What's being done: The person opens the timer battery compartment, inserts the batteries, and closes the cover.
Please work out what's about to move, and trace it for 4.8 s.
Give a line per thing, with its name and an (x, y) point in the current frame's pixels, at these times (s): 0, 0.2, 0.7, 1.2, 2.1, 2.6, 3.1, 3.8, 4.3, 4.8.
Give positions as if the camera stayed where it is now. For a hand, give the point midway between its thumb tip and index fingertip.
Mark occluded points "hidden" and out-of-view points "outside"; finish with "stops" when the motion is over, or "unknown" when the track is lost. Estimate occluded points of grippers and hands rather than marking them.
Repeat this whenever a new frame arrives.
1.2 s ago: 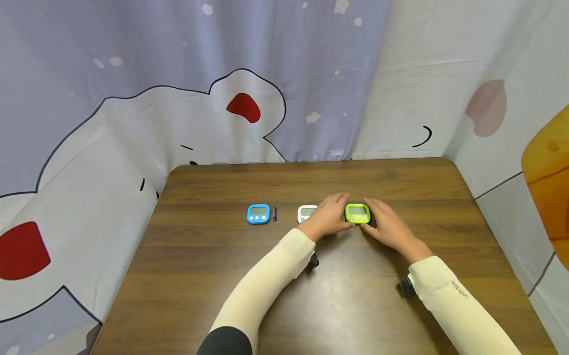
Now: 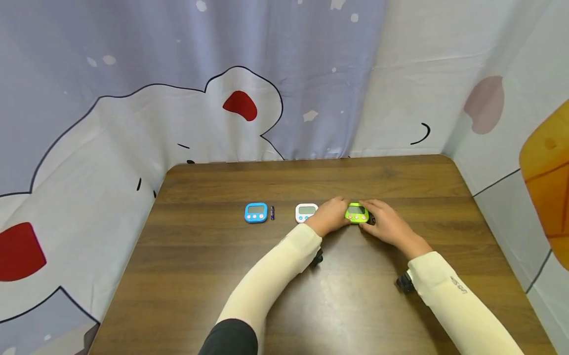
green digital timer: (357, 213) (356, 213) (356, 213) (356, 212) (352, 203) (343, 201) (335, 196) (331, 194) (328, 196) (328, 197)
left hand: (346, 212) (346, 212) (345, 213) (346, 211) (339, 201) (330, 199) (320, 196) (315, 195) stops
right hand: (355, 213) (356, 212) (355, 213) (356, 212) (354, 204) (348, 204) (341, 199) (337, 198) (332, 199) (332, 202)

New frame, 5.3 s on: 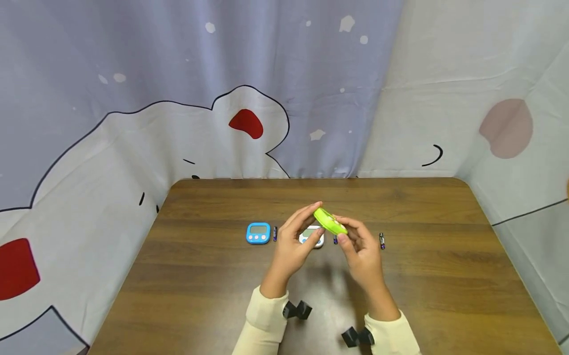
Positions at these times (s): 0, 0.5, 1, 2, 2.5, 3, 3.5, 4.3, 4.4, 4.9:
green digital timer: (330, 221) (328, 222) (329, 225) (333, 235) (334, 235) (333, 235) (333, 235) (332, 237) (333, 239) (335, 241)
green battery cover: hidden hidden (340, 225) (345, 232) (347, 232) (345, 231) (345, 230) (344, 233) (345, 234) (346, 237)
left hand: (318, 216) (319, 215) (318, 216) (324, 225) (325, 225) (325, 225) (325, 225) (326, 226) stops

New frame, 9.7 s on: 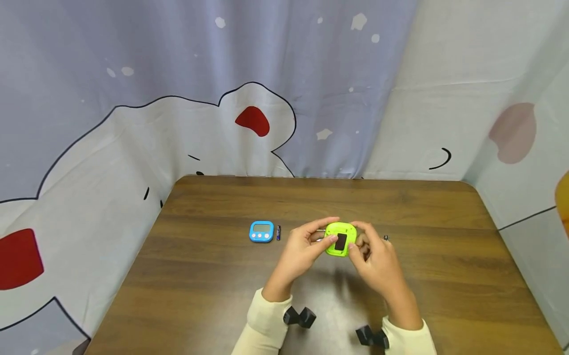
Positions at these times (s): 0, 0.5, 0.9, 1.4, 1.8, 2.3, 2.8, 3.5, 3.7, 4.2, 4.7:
green digital timer: (340, 239) (340, 240) (340, 240) (338, 240) (332, 232) (332, 232) (335, 234) (333, 232) (333, 232) (331, 231) (328, 230)
green battery cover: (352, 238) (351, 240) (352, 239) (353, 241) (347, 231) (347, 232) (349, 238) (364, 248) (360, 269) (358, 280) (361, 281)
left hand: (335, 228) (335, 228) (335, 228) (332, 227) (325, 220) (325, 219) (328, 222) (326, 220) (326, 220) (324, 219) (320, 218)
right hand: (347, 235) (346, 237) (344, 237) (343, 236) (343, 229) (344, 232) (347, 237) (361, 247) (358, 265) (357, 276) (361, 280)

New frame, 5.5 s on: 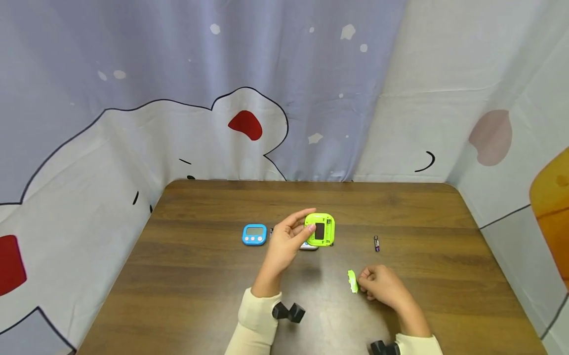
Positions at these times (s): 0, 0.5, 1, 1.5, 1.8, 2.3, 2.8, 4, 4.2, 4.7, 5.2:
green digital timer: (319, 230) (320, 231) (320, 230) (320, 231) (322, 231) (321, 231) (321, 232) (327, 237) stops
dark AAA battery: (376, 244) (376, 244) (376, 244) (376, 244) (377, 242) (378, 242) (378, 239) (336, 244) stops
right hand: (356, 280) (372, 260) (374, 241) (372, 240) (373, 239) (372, 240) (373, 236) (333, 244) (332, 244) (334, 239) (334, 240)

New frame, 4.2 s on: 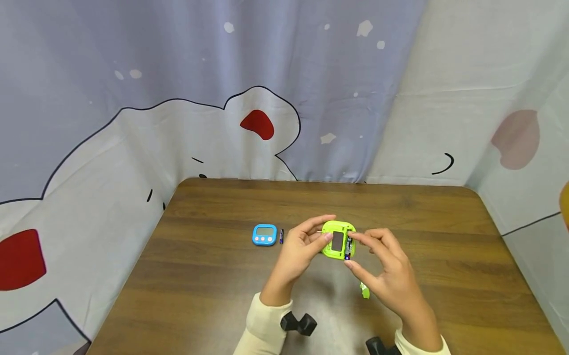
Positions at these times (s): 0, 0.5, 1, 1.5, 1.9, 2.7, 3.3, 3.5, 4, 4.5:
green battery cover: (365, 291) (365, 291) (365, 291) (365, 291) (365, 291) (365, 291) (364, 285) (364, 285) (357, 282) (366, 244)
right hand: (345, 248) (346, 243) (347, 243) (347, 241) (348, 239) (358, 274) (358, 283) (358, 283) (357, 281) (360, 245)

